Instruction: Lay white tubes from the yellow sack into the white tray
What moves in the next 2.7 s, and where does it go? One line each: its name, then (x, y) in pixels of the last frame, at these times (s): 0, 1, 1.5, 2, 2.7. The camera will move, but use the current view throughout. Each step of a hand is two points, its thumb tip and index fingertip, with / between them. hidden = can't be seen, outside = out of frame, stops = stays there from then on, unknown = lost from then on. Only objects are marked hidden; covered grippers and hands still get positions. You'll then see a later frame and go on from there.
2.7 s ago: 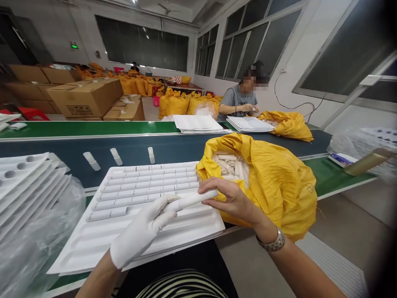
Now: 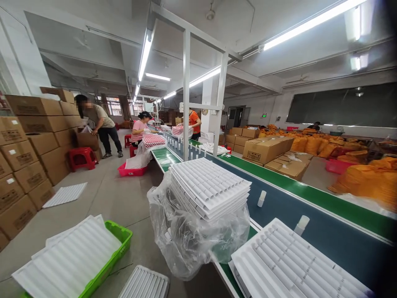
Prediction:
white tube: hidden (358, 242) (341, 248) (332, 240) (332, 240)

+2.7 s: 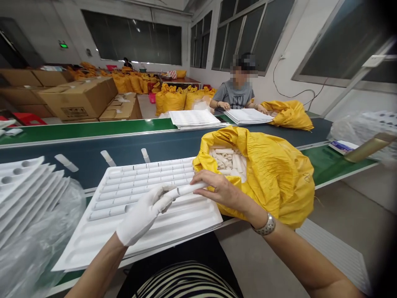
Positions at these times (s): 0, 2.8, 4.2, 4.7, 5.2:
white tube: (192, 188) (144, 142) stops
short white cap: (171, 195) (147, 150) stops
white tube: hidden (183, 186) (197, 182) (169, 146) (138, 152)
short white cap: hidden hidden (181, 188) (170, 153) (141, 160)
right hand: (195, 192)/(191, 186) (188, 191)/(178, 180) (211, 182)/(207, 171) (224, 165)/(218, 161) (222, 160)/(220, 155)

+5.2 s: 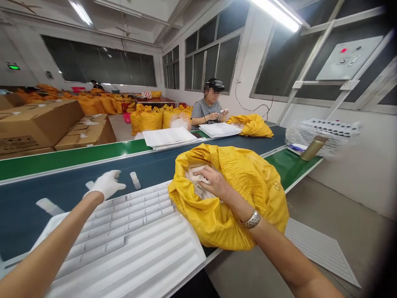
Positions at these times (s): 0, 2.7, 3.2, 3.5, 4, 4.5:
white tube: (200, 172) hidden (131, 180) stops
white tube: hidden hidden (199, 188) (171, 209) (155, 231) (168, 245)
short white cap: hidden hidden hidden hidden (106, 282) (115, 289)
right hand: (198, 182)/(195, 177) (205, 194)/(207, 198) (195, 191)/(190, 185) (179, 213)/(170, 204) (148, 252)/(161, 215) (171, 256)/(176, 233)

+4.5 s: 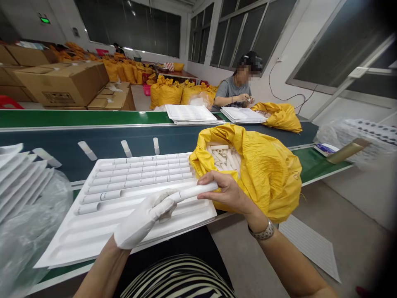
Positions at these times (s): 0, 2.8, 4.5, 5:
white tube: (198, 190) (157, 136) stops
short white cap: (173, 198) (150, 147) stops
white tube: hidden (188, 167) hidden (165, 137)
short white cap: hidden (139, 195) hidden (166, 146)
left hand: (178, 195)/(176, 209) (147, 193)/(151, 195) unknown
right hand: (199, 199)/(203, 186) (191, 176)/(189, 167) (218, 175)/(217, 171) (227, 161)/(226, 156)

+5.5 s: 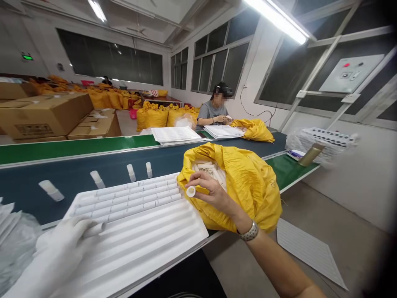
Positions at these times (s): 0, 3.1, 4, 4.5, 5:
white tube: (195, 190) (138, 166) stops
short white cap: (95, 229) (146, 175) stops
white tube: hidden (194, 192) (190, 233) hidden hidden
short white cap: hidden (159, 215) (179, 247) hidden hidden
left hand: (110, 225)/(108, 226) (159, 212)/(165, 215) (183, 237)/(185, 238) unknown
right hand: (191, 194)/(187, 188) (195, 201)/(202, 184) (186, 232)/(185, 220) (206, 196)/(209, 197) (206, 189)/(202, 187)

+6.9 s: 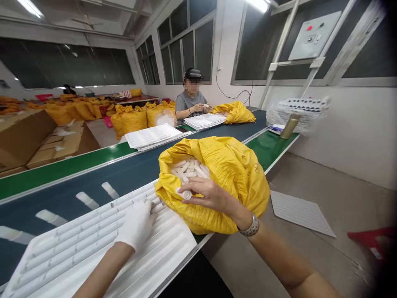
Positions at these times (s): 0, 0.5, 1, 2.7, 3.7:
white tube: (185, 194) (175, 206) (167, 235) (107, 187) (107, 187)
short white cap: (149, 207) (153, 218) (138, 263) (114, 194) (114, 194)
white tube: hidden hidden hidden (194, 178) (157, 219)
left hand: (151, 212)/(152, 216) (152, 220)/(157, 220) (138, 265)/(151, 260) (116, 195)/(110, 195) (142, 228)/(147, 231)
right hand: (183, 202)/(179, 196) (165, 224)/(171, 210) (149, 278)/(146, 243) (193, 180)/(193, 176) (145, 242)/(152, 224)

